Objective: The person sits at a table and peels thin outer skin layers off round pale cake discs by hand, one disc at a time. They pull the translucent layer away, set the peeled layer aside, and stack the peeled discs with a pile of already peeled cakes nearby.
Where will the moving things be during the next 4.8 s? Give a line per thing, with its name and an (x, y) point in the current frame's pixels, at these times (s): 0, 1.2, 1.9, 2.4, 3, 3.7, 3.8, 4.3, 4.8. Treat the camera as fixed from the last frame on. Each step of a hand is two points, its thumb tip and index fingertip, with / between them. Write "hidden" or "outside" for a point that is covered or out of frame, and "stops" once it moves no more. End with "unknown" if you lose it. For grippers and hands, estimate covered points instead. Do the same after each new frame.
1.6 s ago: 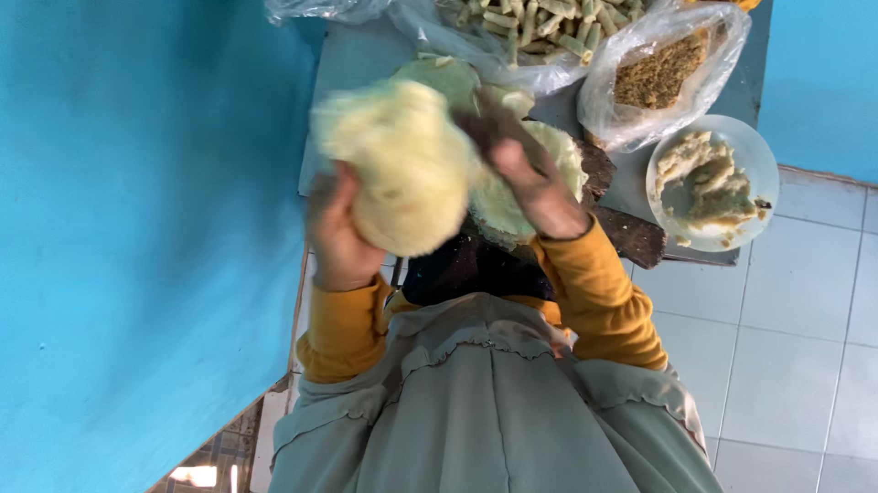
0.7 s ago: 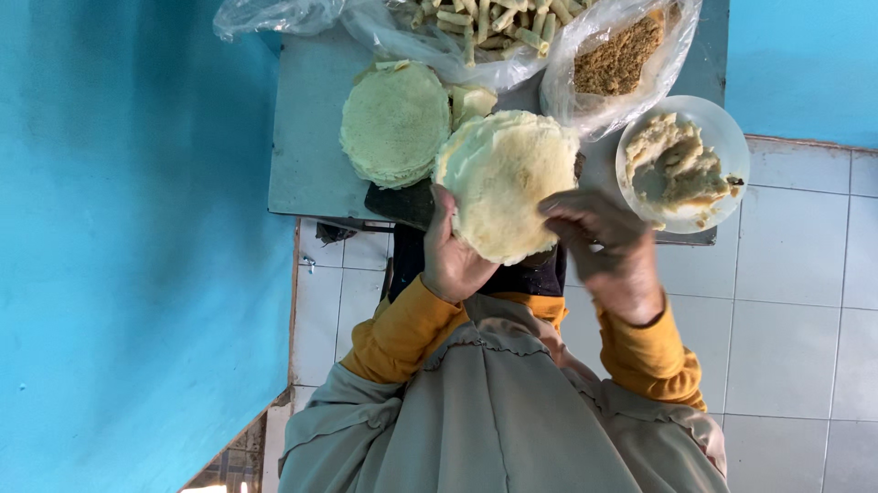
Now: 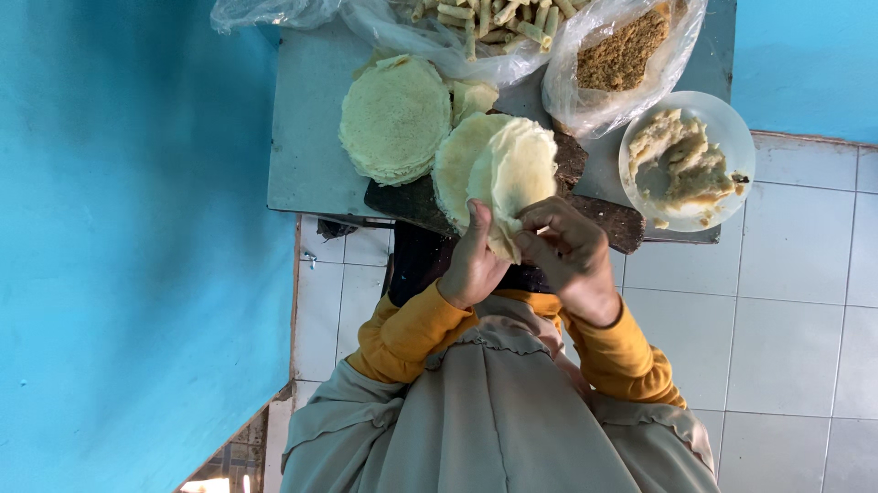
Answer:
bunch of thin pale round wrappers: (514, 181) (493, 200) (329, 181) (351, 182) (296, 163) (319, 154) (338, 155) (506, 206) (479, 203)
thin pale round wrapper: hidden (549, 196) (578, 167) (486, 168) (480, 165) (486, 159) stops
left hand: (468, 209)/(529, 202) (465, 209)/(473, 187) (278, 202)/(295, 160) (302, 197)/(318, 161) (242, 191)/(256, 141) (265, 185)/(283, 139) (287, 183)/(304, 136) (442, 230)/(470, 208) (481, 234)/(484, 217)
right hand: (518, 237)/(518, 231) (555, 219)/(559, 195) (631, 151)/(628, 133) (544, 164)/(540, 139) (489, 232)/(488, 205) (466, 240)/(456, 194) (471, 237)/(460, 190) (550, 176)/(555, 150) (491, 235)/(518, 206)

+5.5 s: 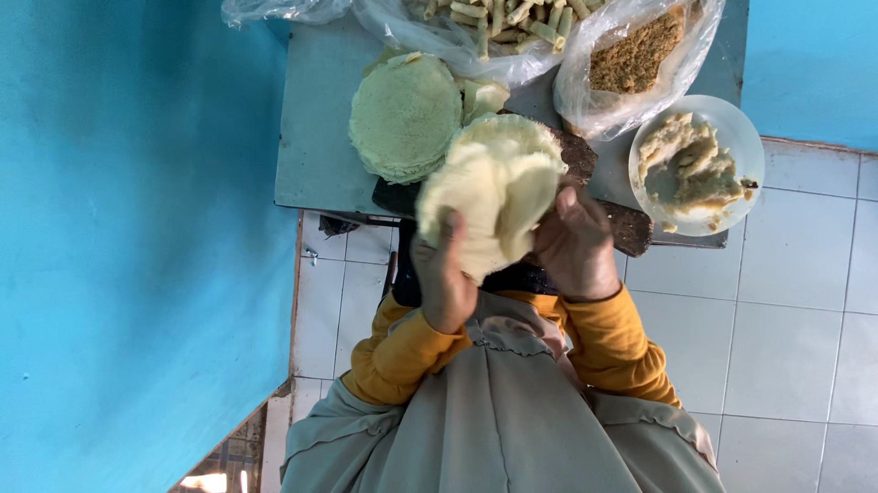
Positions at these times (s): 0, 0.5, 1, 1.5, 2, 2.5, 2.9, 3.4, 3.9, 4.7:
bunch of thin pale round wrappers: (469, 210) (380, 223) (448, 243) (456, 241) (476, 265) (498, 265) (496, 265) (484, 197) (492, 185) (490, 218)
thin pale round wrapper: (531, 196) (601, 182) (493, 174) (498, 168) (501, 167) (500, 167) (510, 156) stops
left hand: (453, 221)/(458, 196) (341, 218)/(344, 197) (450, 225)/(450, 199) (456, 238)/(454, 220) (467, 239)/(480, 226) (497, 247)/(501, 213) (488, 250)/(495, 221) (429, 212)/(473, 195) (463, 220)/(489, 186) (470, 221)/(481, 202)
right hand: (564, 201)/(546, 193) (630, 168)/(615, 147) (538, 155)/(531, 138) (547, 169)/(548, 136) (544, 183)/(563, 167) (554, 165)/(565, 160) (538, 178)/(544, 143) (500, 248)/(514, 226) (495, 251)/(507, 226) (585, 176)/(573, 188)

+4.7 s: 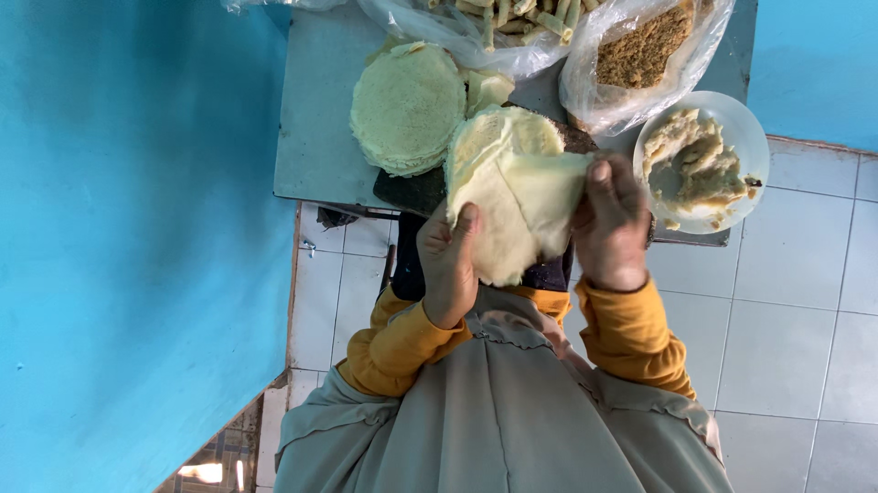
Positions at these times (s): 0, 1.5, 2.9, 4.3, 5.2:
bunch of thin pale round wrappers: (491, 212) (453, 263) (510, 227) (478, 193) (472, 206)
thin pale round wrapper: (549, 192) (507, 161) (509, 152) stops
left hand: (472, 215)/(483, 196) (483, 227)/(470, 219) (453, 223)/(479, 218) (485, 225)/(484, 219) (460, 209)/(448, 187)
right hand: (588, 172)/(576, 183) (547, 173)/(560, 123) (543, 203)/(549, 178) (495, 231)/(517, 208) (542, 186)/(532, 166)

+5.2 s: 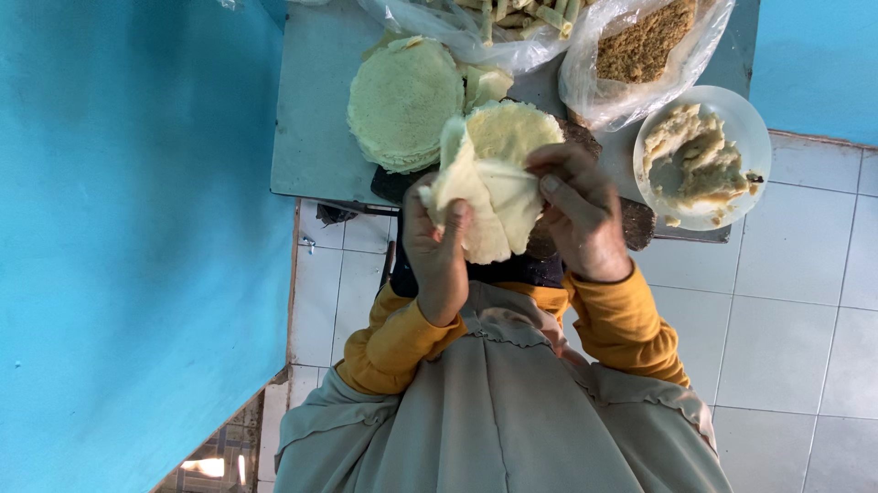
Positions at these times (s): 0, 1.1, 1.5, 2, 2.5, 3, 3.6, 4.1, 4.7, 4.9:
bunch of thin pale round wrappers: (471, 203) (396, 236) (395, 265) hidden hidden hidden (470, 257) (518, 216) (479, 206) (466, 210)
thin pale round wrapper: (513, 194) (565, 206) (535, 176) (505, 163) (501, 165) (496, 163) (504, 153) stops
left hand: (458, 206)/(447, 184) (330, 229)/(343, 219) (371, 230)/(385, 214) (465, 224)/(477, 199) (465, 237)/(484, 209) (464, 237)/(483, 208) (457, 226)/(478, 204) (472, 217)/(480, 232) (466, 212)/(470, 196) (454, 199)/(457, 196)
right hand: (541, 183)/(531, 163) (607, 172)/(616, 156) (571, 143)/(575, 128) (540, 143)/(549, 117) (485, 160)/(475, 146) (471, 151)/(463, 145) (535, 225)/(530, 186) (545, 174)/(557, 139) (538, 207)/(535, 197) (570, 183)/(563, 175)

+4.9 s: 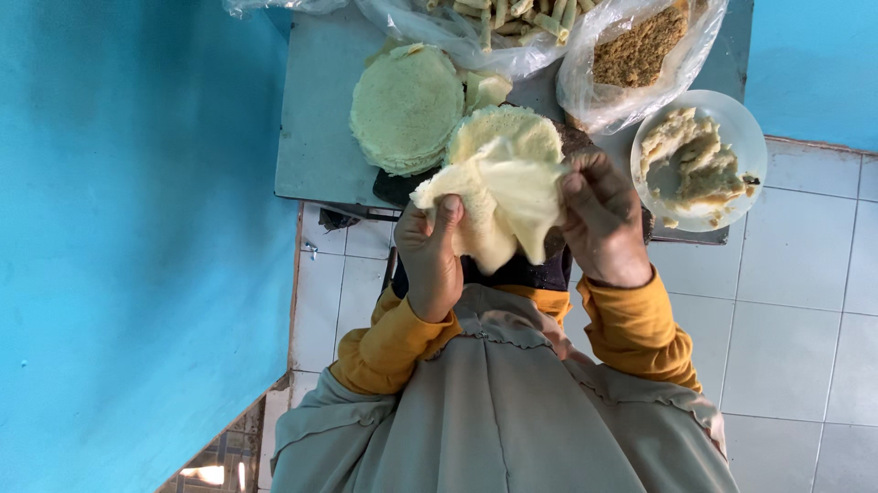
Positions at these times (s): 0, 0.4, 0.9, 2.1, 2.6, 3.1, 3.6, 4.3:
bunch of thin pale round wrappers: (466, 212) (409, 230) (444, 274) (434, 177) (463, 258) (493, 239) (501, 203) (505, 190)
thin pale round wrapper: (528, 196) (596, 207) (515, 232) (503, 163) (505, 163) (504, 154) stops
left hand: (455, 202)/(457, 199) (370, 211)/(386, 185) (473, 240)/(479, 228) (450, 158)/(449, 134) (478, 253)/(477, 225) (474, 233)/(482, 216) (466, 215)/(491, 195) (501, 229)/(495, 170)
right hand: (569, 185)/(562, 178) (614, 182)/(621, 169) (527, 228)/(521, 207) (543, 135)/(542, 101) (524, 218)/(522, 209) (532, 213)/(526, 202) (542, 199)/(568, 168) (520, 229)/(518, 224)

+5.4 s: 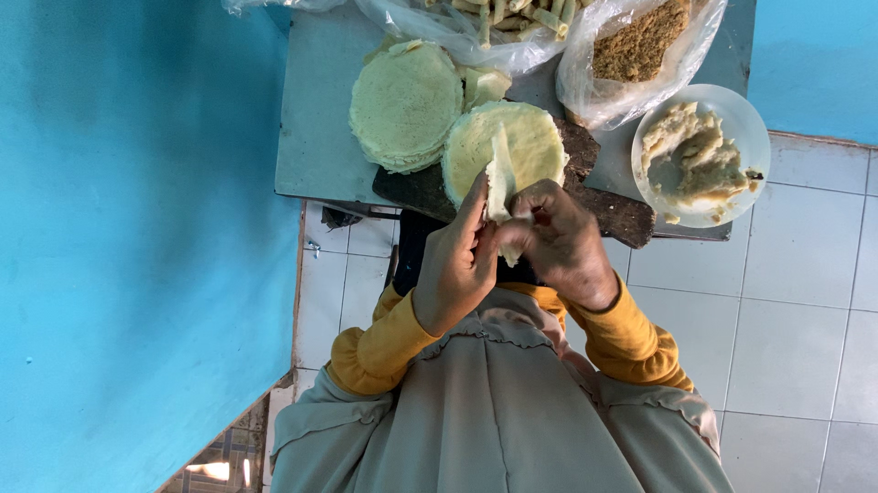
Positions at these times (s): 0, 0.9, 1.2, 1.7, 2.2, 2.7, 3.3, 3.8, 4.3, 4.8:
bunch of thin pale round wrappers: (502, 192) (495, 223) (485, 209) (493, 209) (433, 213) (448, 271) (442, 226) (442, 242) (528, 205) (499, 188)
thin pale round wrapper: hidden (531, 193) (520, 202) (540, 192) (560, 193) (523, 213) (507, 162) (506, 153) stops
left hand: (492, 231)/(482, 172) (483, 217)/(487, 209) (495, 218)/(482, 188) (471, 209)/(477, 209) (385, 205)/(389, 190) (480, 235)/(487, 212) (467, 179)/(449, 162) (454, 183)/(449, 182) (486, 233)/(497, 197) (478, 219)/(486, 172)
right hand: (509, 233)/(522, 213) (524, 199)/(527, 190) (529, 201)/(526, 197) (525, 192)/(528, 171) (603, 166)/(612, 159) (554, 175)/(545, 168) (537, 160)/(547, 111) (502, 280)/(505, 196) (583, 166)/(590, 159) (496, 258)/(508, 238)

